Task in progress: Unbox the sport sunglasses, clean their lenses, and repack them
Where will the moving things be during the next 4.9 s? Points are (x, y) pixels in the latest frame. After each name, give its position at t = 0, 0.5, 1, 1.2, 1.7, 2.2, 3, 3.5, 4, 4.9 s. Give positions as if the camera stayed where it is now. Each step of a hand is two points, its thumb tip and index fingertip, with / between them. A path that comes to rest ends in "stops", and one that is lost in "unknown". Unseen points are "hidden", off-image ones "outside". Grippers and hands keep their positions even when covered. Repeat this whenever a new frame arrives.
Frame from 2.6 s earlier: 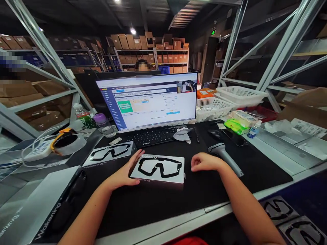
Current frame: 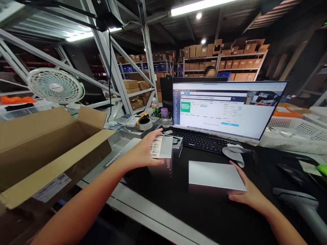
silver box tray: (216, 178) (215, 172) (212, 183) (205, 203) (208, 206) (210, 211) (208, 203) (207, 204) (204, 197) (204, 199)
white card with circle drawing: hidden hidden hidden hidden hidden hidden (214, 196) (201, 184) (216, 196) (273, 165)
card with purple picture: hidden hidden hidden hidden hidden hidden hidden (229, 200) (210, 185) (204, 203)
left hand: (163, 161)/(162, 130) (161, 157)/(166, 127) (186, 208)/(186, 181) (190, 207)/(186, 169) (181, 209)/(183, 215) (182, 212)/(183, 222) (183, 208)/(181, 217) (184, 209)/(182, 216) (194, 217)/(189, 209) (186, 242)/(181, 211)
right hand: (229, 194)/(231, 163) (224, 186)/(235, 165) (230, 197)/(237, 176) (236, 237)/(229, 244) (270, 217)/(261, 208) (204, 215)/(188, 200) (223, 203)/(218, 209) (218, 191)/(213, 185) (207, 184)/(221, 191) (277, 159)/(276, 154)

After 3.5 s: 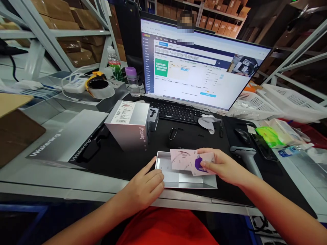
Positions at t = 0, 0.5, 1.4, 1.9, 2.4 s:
silver box tray: (185, 173) (183, 169) (180, 167) (178, 165) (183, 166)
white card with circle drawing: (182, 159) (197, 168) (238, 132) (285, 158) (296, 175)
card with purple picture: (203, 164) (186, 155) (180, 169) stops
left hand: (163, 183)/(160, 190) (174, 189)/(168, 183) (165, 207)/(158, 183) (155, 199)/(182, 177) (163, 192)/(182, 171)
right hand: (198, 163)/(192, 156) (186, 157)/(199, 160) (241, 127)/(240, 123) (292, 152)/(295, 153) (250, 154)/(247, 145)

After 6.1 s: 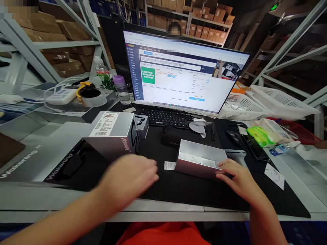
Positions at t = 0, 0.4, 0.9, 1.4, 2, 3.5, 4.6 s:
silver box tray: (201, 161) (203, 163) (204, 164) (198, 167) (181, 163) (174, 124) (174, 124)
black zippered glasses case: (178, 137) (178, 137) (178, 137) (178, 137) (178, 137) (172, 146) (185, 155)
small white printed packet: (170, 165) (170, 164) (174, 163) (177, 143) (180, 160) hidden hidden
right hand: (217, 172)/(220, 177) (218, 176)/(219, 181) (216, 177)/(218, 181) (211, 180)/(213, 185) (205, 160)/(205, 154) (185, 139)/(175, 148) (201, 136)/(202, 152)

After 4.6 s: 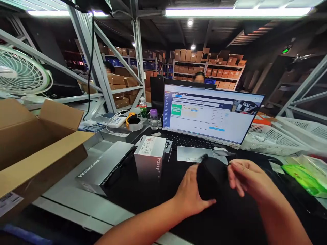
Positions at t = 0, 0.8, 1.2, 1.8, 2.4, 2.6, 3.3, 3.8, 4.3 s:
black zippered glasses case: (213, 180) (192, 166) (196, 180) (206, 188) (208, 201) stops
grey pouch with blue drawstring: hidden (199, 160) (201, 167) (232, 162) (224, 162) (216, 164) (210, 166) stops
left hand: (213, 200)/(201, 163) (195, 179)/(191, 164) (206, 189)/(199, 172) (208, 195)/(205, 184) (198, 169)/(191, 150) (206, 166)/(209, 156) (209, 163)/(217, 160) (205, 166)/(211, 167) (195, 161)/(195, 165)
right hand: (226, 164)/(229, 181) (201, 172)/(202, 152) (205, 177)/(202, 166) (237, 151)/(233, 152) (235, 152)/(229, 157) (222, 153)/(218, 159) (218, 164)/(211, 161) (220, 167)/(214, 167) (225, 173)/(220, 174)

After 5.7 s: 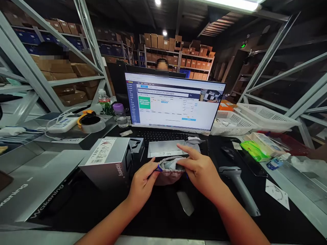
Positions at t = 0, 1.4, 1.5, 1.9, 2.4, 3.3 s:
grey pouch with blue drawstring: (169, 172) (159, 170) (152, 180) (154, 187) (148, 183) (140, 204)
sport sunglasses: hidden (219, 153) (219, 149) (188, 150) (151, 171) (150, 184)
light grey cleaning cloth: (171, 163) (214, 141) (217, 137) (184, 136) (158, 163) (155, 185)
left hand: (158, 170)/(164, 166) (130, 179)/(131, 177) (125, 193)/(125, 188) (141, 222)/(151, 203) (153, 213)/(154, 191) (115, 244)/(101, 213)
right hand: (187, 163)/(176, 166) (237, 143)/(235, 142) (241, 141)/(239, 140) (195, 148)/(194, 149) (168, 172)/(172, 172) (152, 202)/(157, 199)

